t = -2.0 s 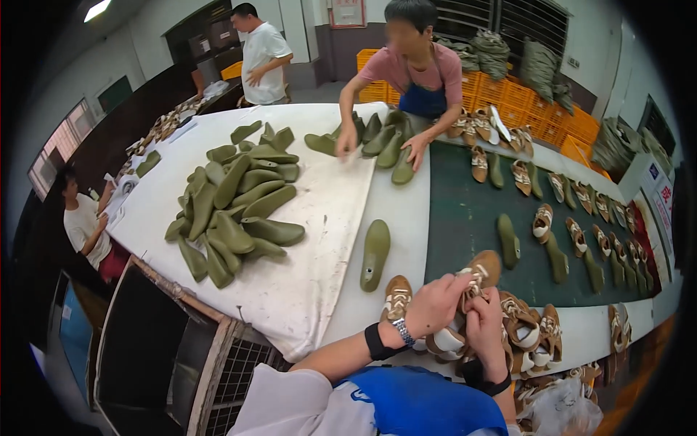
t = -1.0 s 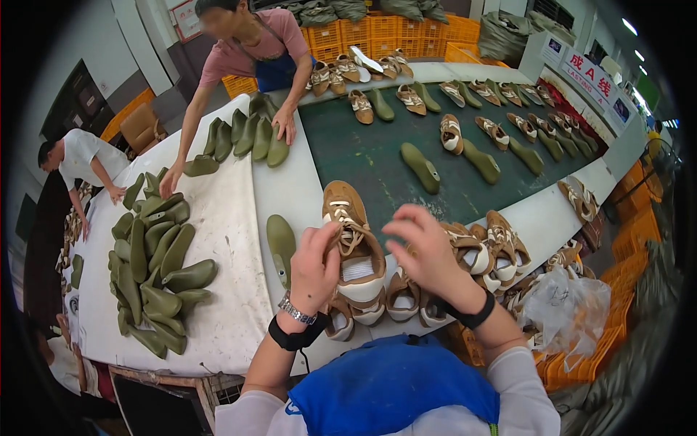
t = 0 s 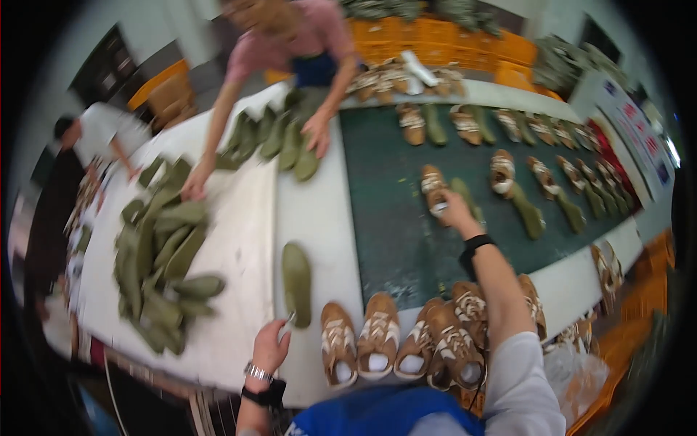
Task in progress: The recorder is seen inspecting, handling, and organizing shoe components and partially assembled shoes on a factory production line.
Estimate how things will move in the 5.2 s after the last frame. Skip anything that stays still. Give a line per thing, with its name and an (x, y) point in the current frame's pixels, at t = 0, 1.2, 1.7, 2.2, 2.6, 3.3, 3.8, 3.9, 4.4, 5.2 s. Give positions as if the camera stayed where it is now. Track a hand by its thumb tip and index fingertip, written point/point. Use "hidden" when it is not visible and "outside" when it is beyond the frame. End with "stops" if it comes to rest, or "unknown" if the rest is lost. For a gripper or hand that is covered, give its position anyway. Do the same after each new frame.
brown and white shoe upper: (435, 192) (472, 187) stops
green shoe last: (296, 283) (296, 283) (296, 283) (296, 283) (296, 283) (296, 283) (296, 283) (296, 283) (296, 283) (367, 282)
bunch of green shoe lasts: (161, 322) (182, 310) (203, 307) (263, 297) (272, 312) stops
green shoe last: (145, 249) (145, 249) (145, 249) (145, 249) (145, 249) (145, 249) (189, 284) (192, 308) (336, 328) (322, 255)
green shoe last: hidden hidden (88, 283) (88, 283) (129, 298) (210, 320) (203, 293) stops
green shoe last: hidden (175, 266) (175, 266) (175, 266) (179, 263) (233, 230) hidden hidden hidden hidden
left hand: (287, 335)/(283, 323) (149, 319)/(145, 330) (186, 315)/(181, 315) (220, 287)/(222, 264) (142, 294)/(128, 291) (235, 303)/(226, 279) (189, 306)/(175, 275) (204, 343)/(192, 337) (332, 350)/(325, 341) (321, 264)/(323, 243)
right hand: (439, 212)/(437, 193) (172, 299)/(174, 275) (186, 289)/(196, 277) (262, 252)/(267, 230) (172, 281)/(171, 281) (233, 266)/(234, 263) (303, 368)/(302, 355) (286, 369)/(282, 352) (379, 359)/(362, 345) (326, 303)/(332, 288)

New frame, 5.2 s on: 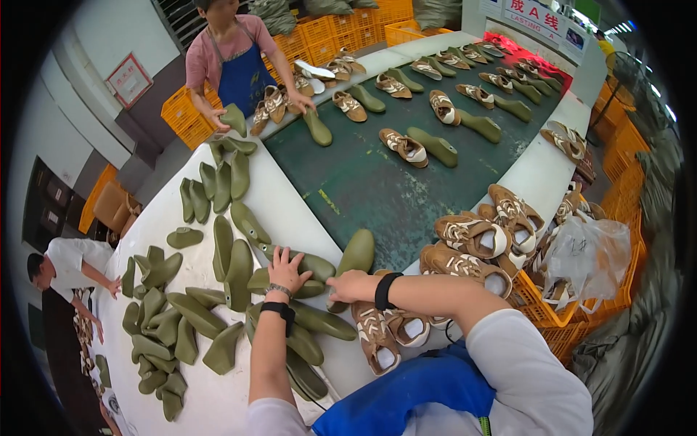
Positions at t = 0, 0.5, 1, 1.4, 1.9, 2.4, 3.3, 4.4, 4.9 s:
brown and white shoe upper: (470, 234) (470, 234) (469, 238) (474, 244) (550, 275) (583, 232) (574, 201) (541, 229) (527, 227)
green shoe last: (353, 265) (387, 197) (409, 184) stops
left hand: (309, 274)/(301, 255) (307, 277)/(300, 258) (307, 274)/(301, 253) (407, 296)/(414, 273) (481, 292)/(480, 252) (524, 252)/(524, 239) (483, 241)/(497, 225) (482, 255)/(496, 239) (493, 255)/(502, 221)
right hand: (328, 301)/(327, 286) (385, 219)/(385, 219) (458, 233)/(455, 222) (467, 230)/(469, 218) (503, 294)/(515, 272) (548, 251)/(553, 238) (547, 243)/(554, 216) (510, 236)/(514, 218) (510, 224)/(513, 207)

